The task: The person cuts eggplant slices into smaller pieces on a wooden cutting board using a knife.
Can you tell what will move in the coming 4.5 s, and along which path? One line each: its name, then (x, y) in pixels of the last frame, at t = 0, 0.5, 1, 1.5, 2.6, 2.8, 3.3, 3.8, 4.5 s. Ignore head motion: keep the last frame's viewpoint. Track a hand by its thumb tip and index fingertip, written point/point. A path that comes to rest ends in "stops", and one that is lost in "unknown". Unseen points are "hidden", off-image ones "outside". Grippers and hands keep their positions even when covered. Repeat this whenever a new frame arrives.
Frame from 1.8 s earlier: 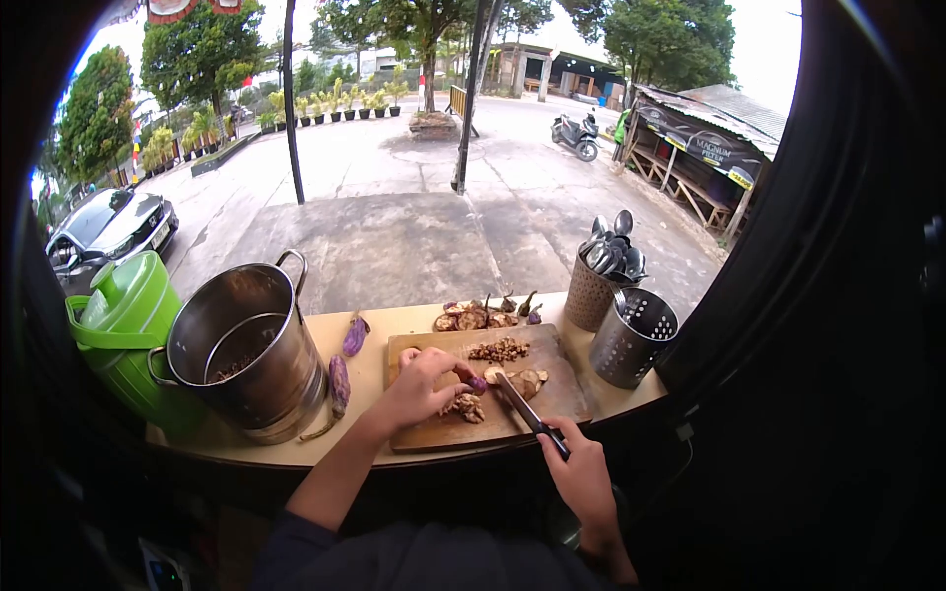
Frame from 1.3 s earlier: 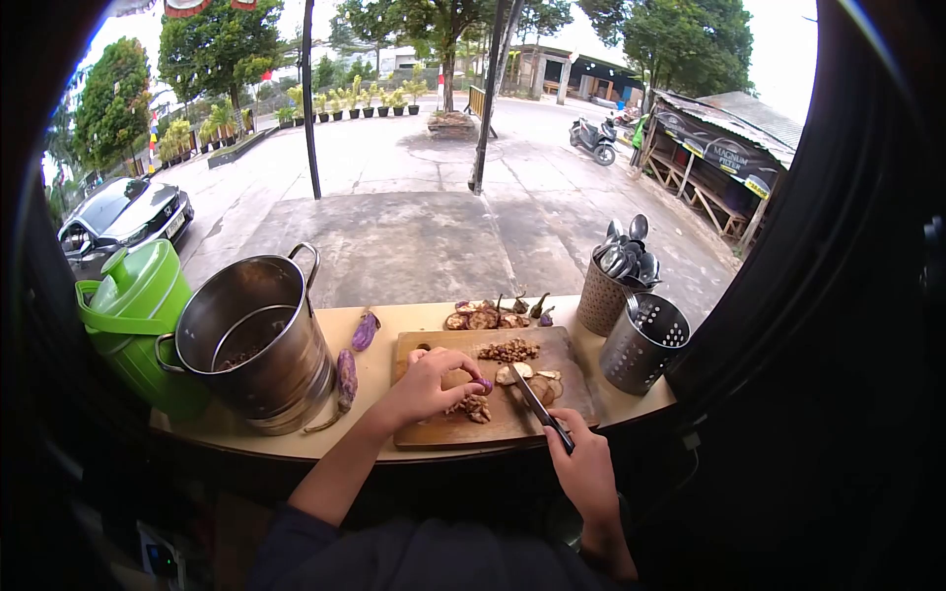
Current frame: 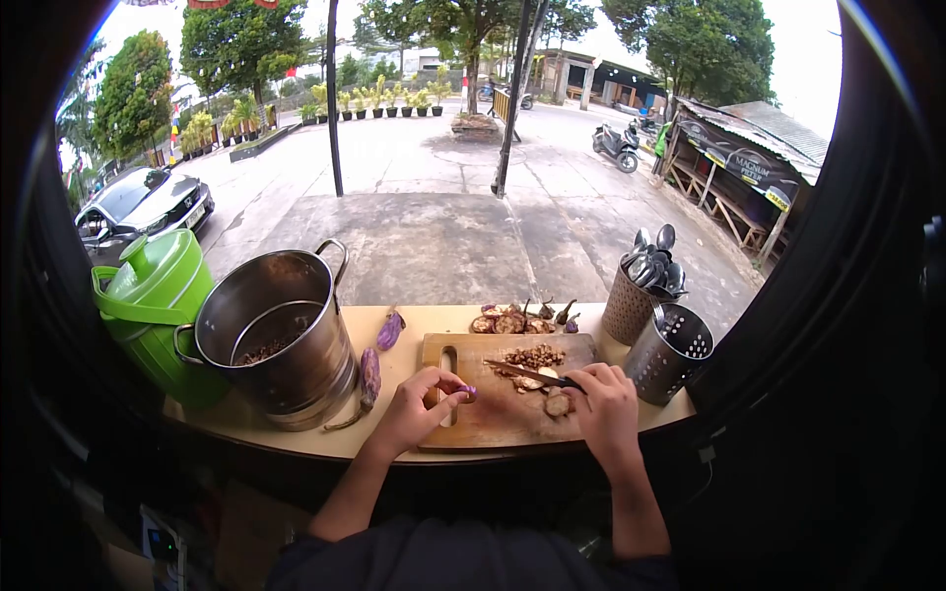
black-handled kitchen knife: (537, 375) (563, 375) (569, 350) (569, 363) (578, 423) (579, 424) (553, 442) (541, 442) (523, 444)
small heap of diced eggplant: (525, 383) (510, 371) (506, 362) hidden hidden hidden hidden hidden hidden
left hand: (462, 397)/(460, 386) (460, 404)/(458, 396) (465, 409)/(463, 396) (531, 400)/(539, 360) (479, 415)/(475, 398) (478, 386)/(475, 372) (486, 406)/(482, 392) (486, 427)/(491, 407) (492, 428)/(493, 417)
right hand: (569, 389)/(570, 374) (603, 365)/(593, 358) (597, 360)/(593, 345) (586, 371)/(578, 359) (592, 452)/(596, 444) (593, 452)/(597, 445) (563, 471)/(565, 442) (549, 470)/(547, 437) (535, 478)/(531, 446)

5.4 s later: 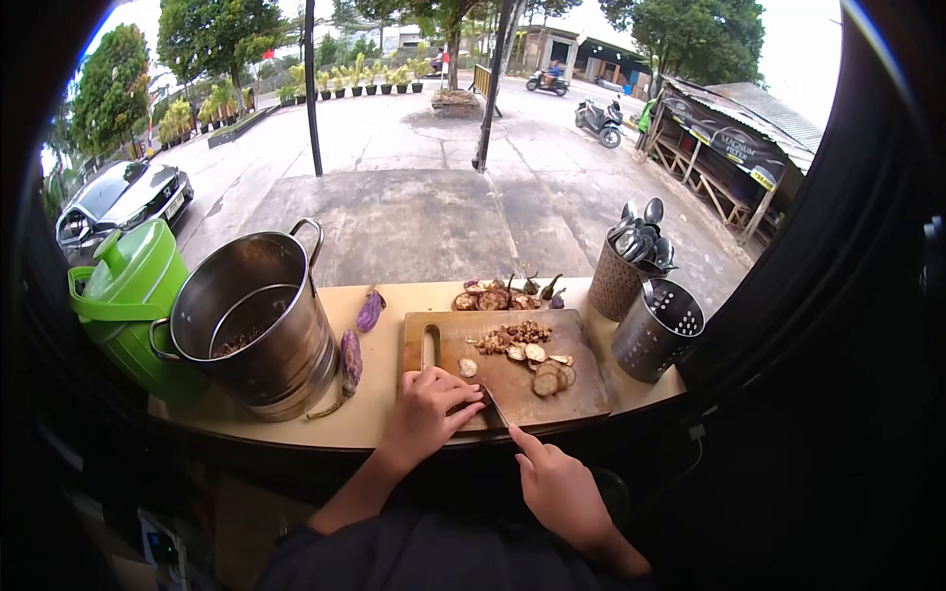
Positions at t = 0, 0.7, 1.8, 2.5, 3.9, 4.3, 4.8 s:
right hand: (519, 461)/(514, 430) (522, 466)/(518, 433) (514, 460)/(510, 426) (501, 454)/(500, 419) (502, 464)/(502, 430) (512, 459)/(511, 429) (511, 467)/(508, 431)

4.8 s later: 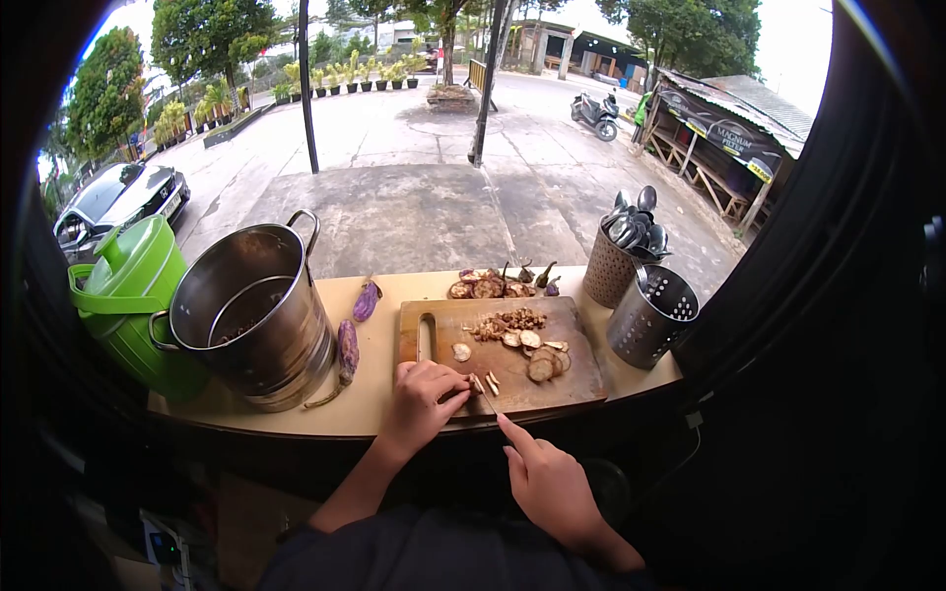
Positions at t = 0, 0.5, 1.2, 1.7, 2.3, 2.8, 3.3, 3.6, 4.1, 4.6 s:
black-handled kitchen knife: (495, 411) (484, 396) (496, 411) (485, 397) (500, 410) (496, 415) (485, 402) (500, 420) (516, 420) (499, 423)
right hand: (507, 452)/(503, 415) (494, 439)/(493, 403) (507, 451)/(506, 415) (500, 436)/(496, 406) (508, 443)/(507, 407) (507, 454)/(504, 422) (494, 437)/(493, 406) (514, 453)/(509, 419) (533, 460)/(530, 426) (511, 457)/(508, 420)

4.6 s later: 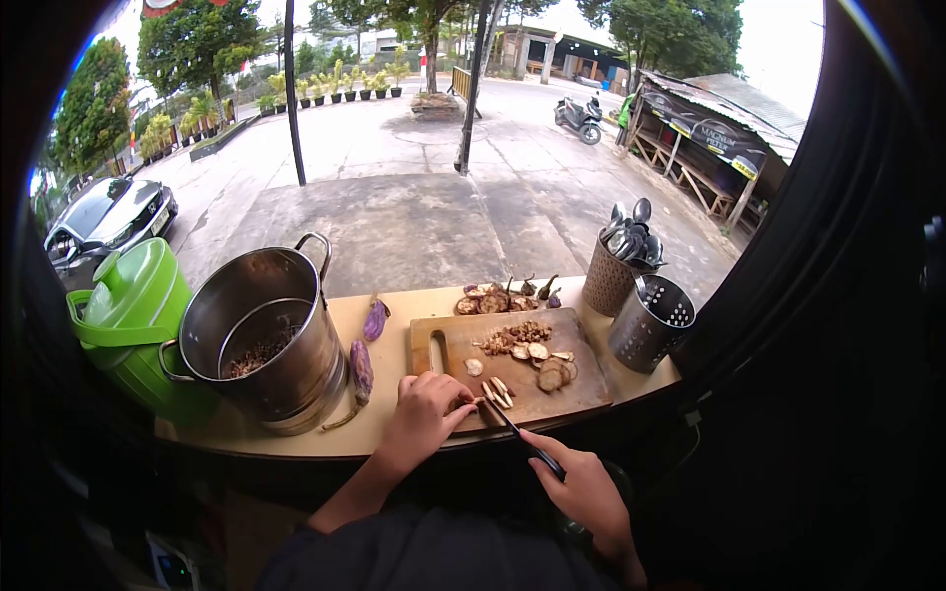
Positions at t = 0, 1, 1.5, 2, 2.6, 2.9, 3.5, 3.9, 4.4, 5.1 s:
black-handled kitchen knife: (517, 433) (510, 434) (496, 428) (503, 434) (502, 438) (501, 435) (493, 425) (503, 434) stops
right hand: (531, 464)/(526, 430) (518, 468)/(518, 434) (503, 462)/(501, 429) (511, 469)/(512, 435) (509, 470)/(506, 438) (509, 468)/(507, 436) (499, 454)/(497, 424) (509, 466)/(509, 434) stops

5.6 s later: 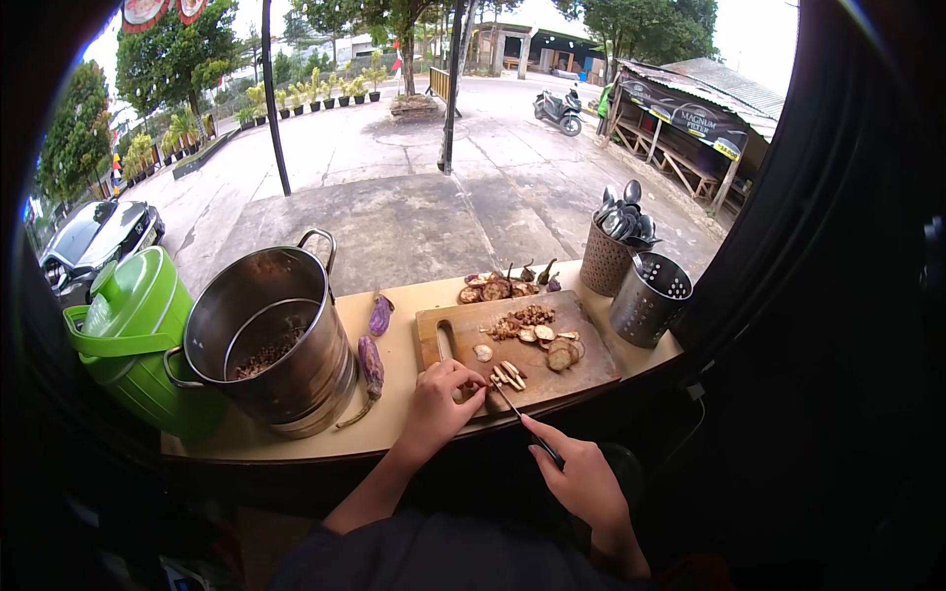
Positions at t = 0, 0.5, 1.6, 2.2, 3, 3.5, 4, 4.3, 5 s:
black-handled kitchen knife: (522, 418) (511, 410) (516, 420) (510, 408) (509, 417) (511, 416) (503, 415) (523, 414) (554, 406)
left hand: (481, 390)/(478, 383) (484, 393)/(481, 385) (481, 392)/(476, 386) (481, 393)/(475, 388) (477, 391)/(474, 386) (475, 391)/(472, 385) (474, 394)/(472, 386) (472, 389)/(473, 384) (486, 368)/(492, 361)
right hand: (532, 450)/(529, 414) (518, 436)/(513, 407) (527, 453)/(524, 419) (523, 440)/(519, 410) (520, 449)/(516, 419) (521, 446)/(519, 414) (514, 442)/(512, 412) (526, 439)/(524, 407) (559, 431)/(562, 397)

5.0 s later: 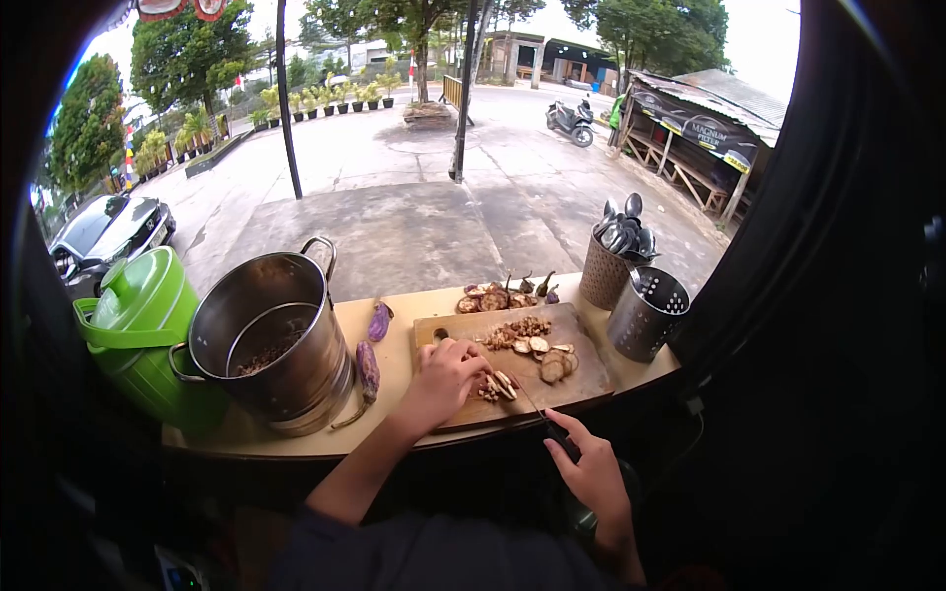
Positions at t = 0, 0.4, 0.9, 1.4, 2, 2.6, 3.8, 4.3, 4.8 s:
black-handled kitchen knife: (542, 417) (550, 418) (527, 424) (523, 420) (511, 412) (521, 418) (513, 420) (527, 420) (525, 417)
thin eggplant strip: hidden (488, 372) (458, 392) (472, 396) (474, 397) stops
left hand: (479, 377)/(485, 371) (485, 380)/(485, 372) (458, 396)/(451, 393) (473, 404)/(470, 395) stops
right hand: (546, 442)/(551, 409) (558, 446)/(559, 413) (544, 448)/(539, 423) (539, 448)/(532, 419) (527, 436)/(520, 411) (533, 442)/(527, 417) (527, 447)/(520, 422) (538, 445)/(530, 417) (535, 441)/(528, 414)

